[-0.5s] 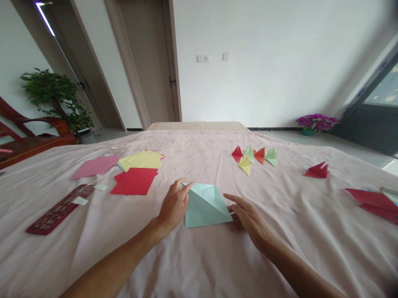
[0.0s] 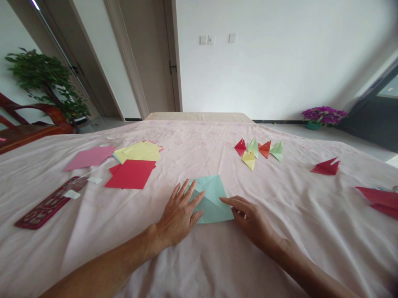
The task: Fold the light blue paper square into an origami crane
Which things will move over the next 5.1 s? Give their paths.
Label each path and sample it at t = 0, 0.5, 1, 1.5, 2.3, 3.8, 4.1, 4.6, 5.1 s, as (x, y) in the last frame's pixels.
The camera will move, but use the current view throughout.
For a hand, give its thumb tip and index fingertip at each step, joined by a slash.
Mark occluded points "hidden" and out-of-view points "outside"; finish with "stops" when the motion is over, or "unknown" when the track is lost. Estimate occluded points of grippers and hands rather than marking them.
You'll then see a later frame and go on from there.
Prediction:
light blue origami paper: (210, 199) (205, 201) (204, 197) (201, 190) (203, 188) (209, 199) (207, 188) (219, 187) (215, 196)
left hand: (202, 212)/(206, 193) (202, 217)/(206, 199) (183, 184)/(175, 172) (192, 185)/(187, 168) (196, 177)/(199, 177) (211, 193)/(212, 171) (196, 177)/(204, 176) (202, 188)/(203, 188) (209, 193)/(206, 190)
right hand: (234, 210)/(219, 200) (231, 212)/(214, 211) (231, 208)/(218, 206) (225, 199)/(211, 197) (222, 194)/(214, 190) (218, 191)/(214, 188) (228, 184)/(228, 185) (230, 182)/(233, 183) (218, 190)/(221, 192)

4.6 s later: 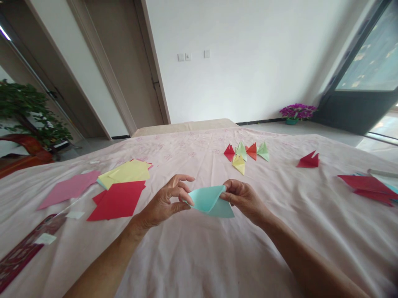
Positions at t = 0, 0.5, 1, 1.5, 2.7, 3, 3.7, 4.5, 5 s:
light blue origami paper: (210, 201) (207, 211) (208, 208) (210, 205) (209, 207) (210, 210) (206, 204) (197, 191) (200, 191)
left hand: (192, 206)/(193, 206) (200, 210)/(197, 207) (198, 203)/(196, 181) (205, 208)/(205, 205) (201, 202)/(195, 202) (202, 204)/(198, 207) (199, 201)/(198, 204) (192, 196)/(191, 201) (197, 199)/(196, 204)
right hand: (220, 194)/(224, 194) (210, 205)/(213, 205) (213, 199)/(215, 199) (214, 197)/(217, 197) (211, 199)/(211, 196) (210, 202)/(206, 185) (218, 188)/(214, 177) (204, 208)/(200, 206) (204, 205)/(202, 203)

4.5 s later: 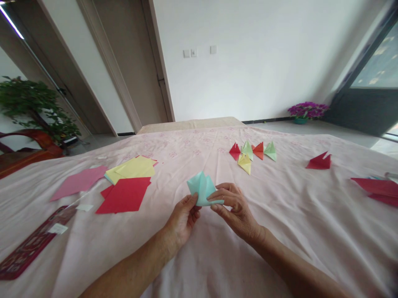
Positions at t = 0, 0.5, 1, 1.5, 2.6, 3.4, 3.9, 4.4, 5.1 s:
light blue origami paper: (203, 189) (206, 190) (213, 191) (213, 192) (213, 190) (210, 192) (211, 193) (212, 193) (206, 190)
left hand: (198, 194)/(197, 198) (203, 197)/(202, 202) (205, 200)/(208, 203) (209, 202)/(207, 197) (202, 197)/(202, 197) (206, 200)/(203, 202) (209, 204)/(208, 204) (206, 198)/(206, 204) (203, 195)/(198, 198)
right hand: (211, 206)/(206, 205) (210, 204)/(208, 202) (214, 199)/(219, 206) (212, 201)/(215, 204) (215, 200)/(209, 197) (217, 204)/(214, 201) (216, 201)/(218, 203) (214, 206)/(215, 208) (215, 209)/(215, 188)

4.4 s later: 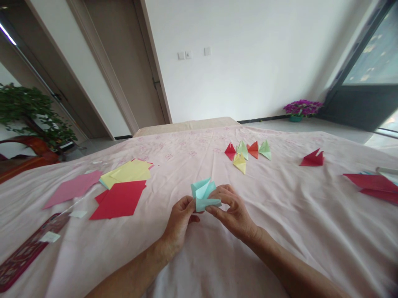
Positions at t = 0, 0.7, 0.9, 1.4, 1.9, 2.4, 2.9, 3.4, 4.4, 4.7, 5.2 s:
light blue origami paper: (204, 195) (199, 191) (200, 194) (200, 194) (203, 197) (202, 196) (192, 185) (201, 194) (200, 203) (201, 201) (198, 197)
left hand: (199, 200)/(200, 206) (196, 196)/(191, 200) (198, 199)/(194, 202) (198, 200)/(193, 204) (200, 204)/(195, 207) (199, 206)/(197, 207) (189, 195)/(185, 196) (199, 203)/(196, 203) (205, 208)/(197, 205) (204, 207)/(196, 204) (202, 208)/(200, 202)
right hand: (206, 208)/(207, 209) (208, 210)/(206, 190) (208, 207)/(203, 200) (209, 207)/(204, 199) (211, 207)/(206, 193) (215, 205)/(205, 195) (208, 210)/(210, 200) (203, 208)/(209, 198) (206, 210)/(206, 207) (208, 209)/(208, 210) (208, 206)/(207, 212)

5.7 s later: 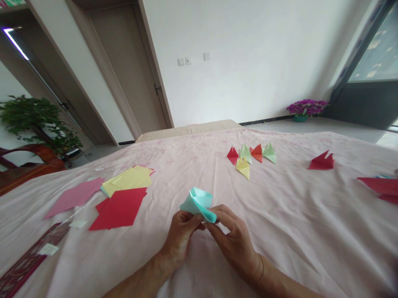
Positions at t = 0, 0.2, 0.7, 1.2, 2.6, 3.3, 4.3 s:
light blue origami paper: (198, 204) (197, 202) (197, 197) (197, 196) (193, 200) (197, 200) (196, 205)
left hand: (203, 214)/(203, 220) (204, 216)/(204, 218) (196, 207)/(197, 209) (197, 208)/(197, 208) (202, 211)/(201, 211) (204, 211)/(201, 209) (206, 213)/(202, 211)
right hand: (207, 223)/(200, 216) (206, 224)/(201, 216) (209, 212)/(215, 194) (203, 213)/(210, 194) (203, 214)/(206, 214) (207, 209)/(207, 212) (206, 214)/(202, 218)

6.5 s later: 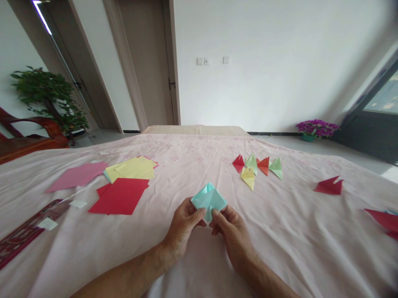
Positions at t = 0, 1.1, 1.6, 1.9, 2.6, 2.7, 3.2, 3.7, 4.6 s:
left hand: (205, 209)/(204, 204) (206, 207)/(206, 213) (206, 207)/(204, 215) (207, 209)/(204, 218) (209, 211)/(206, 218) (209, 211)/(206, 218) (207, 210)/(206, 216) (205, 208)/(205, 218) (208, 218)/(208, 216)
right hand: (213, 210)/(213, 216) (207, 213)/(210, 218) (207, 214)/(210, 218) (206, 215)/(210, 218) (207, 214)/(212, 219) (208, 215)/(212, 219) (206, 215)/(208, 220) (212, 211)/(212, 224) (213, 216)/(215, 202)

